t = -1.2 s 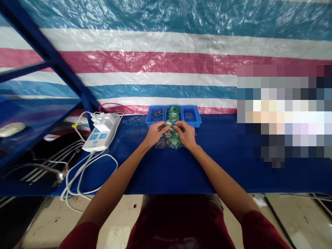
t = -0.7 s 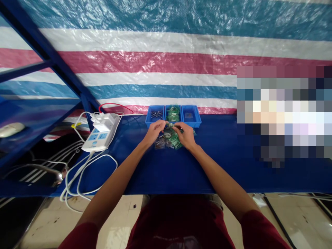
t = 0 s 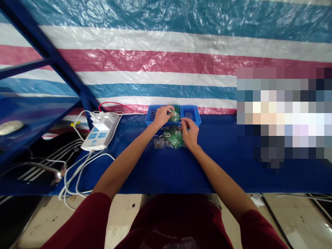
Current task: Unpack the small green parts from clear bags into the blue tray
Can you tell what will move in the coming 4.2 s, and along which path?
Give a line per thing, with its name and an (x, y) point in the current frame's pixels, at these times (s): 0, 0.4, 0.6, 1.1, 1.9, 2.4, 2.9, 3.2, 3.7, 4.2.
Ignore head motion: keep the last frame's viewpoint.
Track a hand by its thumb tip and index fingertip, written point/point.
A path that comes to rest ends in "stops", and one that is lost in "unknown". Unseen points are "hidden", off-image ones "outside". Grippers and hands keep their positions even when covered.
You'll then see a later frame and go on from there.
clear bags of green parts: (176, 140) (176, 140) (176, 140) (174, 137) (170, 125) stops
left hand: (174, 115)/(174, 112) (175, 113)/(175, 116) (167, 127)/(168, 126) (166, 140)/(166, 132) (170, 126)/(165, 119) (171, 127)/(168, 125) (164, 121)/(168, 126) (171, 126)/(169, 126) (168, 124)/(167, 129) (168, 124)/(164, 121)
right hand: (184, 121)/(180, 120) (182, 122)/(178, 122) (177, 135)/(181, 132) (177, 134)/(180, 134) (178, 128)/(169, 124) (173, 126)/(175, 123) (177, 125)/(174, 126) (177, 124)/(175, 122) (173, 125)/(172, 127) (176, 128)/(169, 123)

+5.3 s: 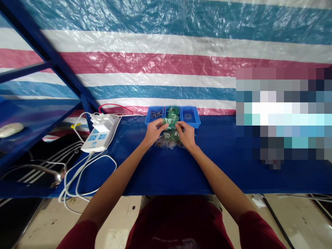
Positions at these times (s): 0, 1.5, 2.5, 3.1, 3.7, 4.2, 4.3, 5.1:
clear bags of green parts: (170, 123) (173, 115) hidden hidden hidden hidden hidden hidden
left hand: (170, 124)/(167, 126) (172, 146)/(170, 129) (169, 124)/(170, 124) (169, 128)/(171, 126) (167, 125)/(167, 128) (168, 126)/(168, 126) (169, 127)/(170, 127) (162, 120)/(164, 120)
right hand: (177, 124)/(175, 125) (171, 144)/(171, 130) (176, 128)/(179, 129) (175, 128)/(174, 128) (172, 123)/(173, 129) (178, 122)/(176, 129) (178, 122)/(176, 129) (174, 124)/(173, 129)

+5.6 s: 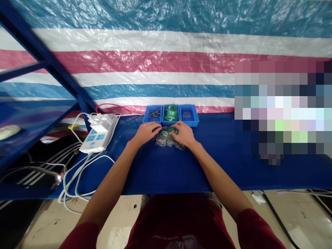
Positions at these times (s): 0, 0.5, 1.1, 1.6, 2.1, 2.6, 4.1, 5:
clear bags of green parts: (170, 131) (170, 128) (168, 126) (167, 125) (167, 124) (171, 114) (171, 114) hidden
left hand: (161, 128)/(162, 128) (164, 127)/(166, 125) (166, 125)/(163, 123) (167, 126)/(165, 131) (167, 127)/(164, 131) (172, 114)/(168, 113) (165, 127)/(166, 127) (166, 127)/(165, 128)
right hand: (170, 133)/(171, 127) (175, 125)/(171, 126) (175, 127)/(170, 121) (170, 126)/(171, 131) (172, 124)/(170, 120) (179, 121)/(174, 121) (173, 128)/(172, 129) (172, 124)/(170, 128)

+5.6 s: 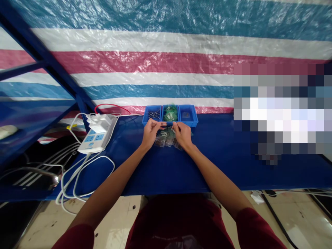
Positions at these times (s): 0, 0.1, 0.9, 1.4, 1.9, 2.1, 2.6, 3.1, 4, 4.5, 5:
left hand: (161, 122)/(158, 126) (162, 123)/(159, 126) (165, 126)/(163, 125) (164, 125)/(164, 128) (161, 125)/(163, 125) (162, 128)/(163, 128) (163, 127)/(164, 126) (165, 127)/(167, 125) (166, 127)/(165, 126) (165, 128)/(163, 127) (164, 123)/(164, 122)
right hand: (173, 122)/(172, 130) (173, 122)/(172, 130) (168, 128)/(167, 131) (170, 125)/(168, 127) (171, 126)/(170, 127) (167, 133)/(171, 130) (174, 127)/(172, 129) (178, 120)/(178, 124) (171, 126)/(169, 129) (171, 127)/(170, 127) (176, 124)/(168, 119)

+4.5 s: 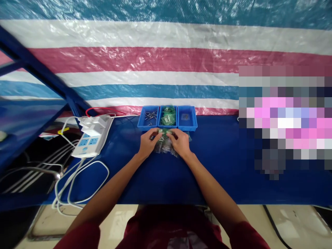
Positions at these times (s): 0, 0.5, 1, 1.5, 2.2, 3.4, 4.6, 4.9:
left hand: (161, 133)/(160, 132) (160, 129)/(161, 127) (163, 129)/(163, 126) (162, 127)/(159, 124) (162, 130)/(161, 126) (162, 130)/(156, 123) (161, 130)/(159, 125) (164, 134)/(164, 129)
right hand: (167, 133)/(167, 132) (173, 129)/(165, 124) (169, 128)/(167, 129) (173, 130)/(164, 124) (171, 131)/(167, 124) (172, 133)/(165, 124) (171, 133)/(165, 127) (170, 131)/(167, 131)

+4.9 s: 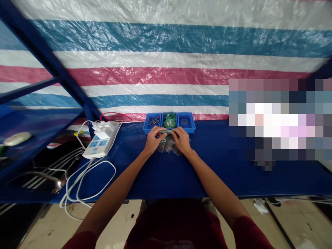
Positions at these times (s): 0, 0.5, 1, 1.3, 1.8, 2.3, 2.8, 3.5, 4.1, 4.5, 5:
clear bags of green parts: (167, 131) (167, 131) (168, 132) (169, 119) stops
left hand: (167, 133)/(167, 130) (165, 131)/(162, 129) (167, 132)/(166, 131) (168, 120)/(167, 116) (171, 123)/(171, 125) unknown
right hand: (172, 132)/(169, 133) (174, 133)/(169, 127) (171, 131)/(171, 128) (179, 128)/(176, 126) (175, 130)/(172, 130) (175, 130)/(172, 131) (170, 140)/(172, 138) (176, 136)/(175, 136) (175, 132)/(174, 133) (168, 132)/(167, 133) (167, 131)/(167, 136)

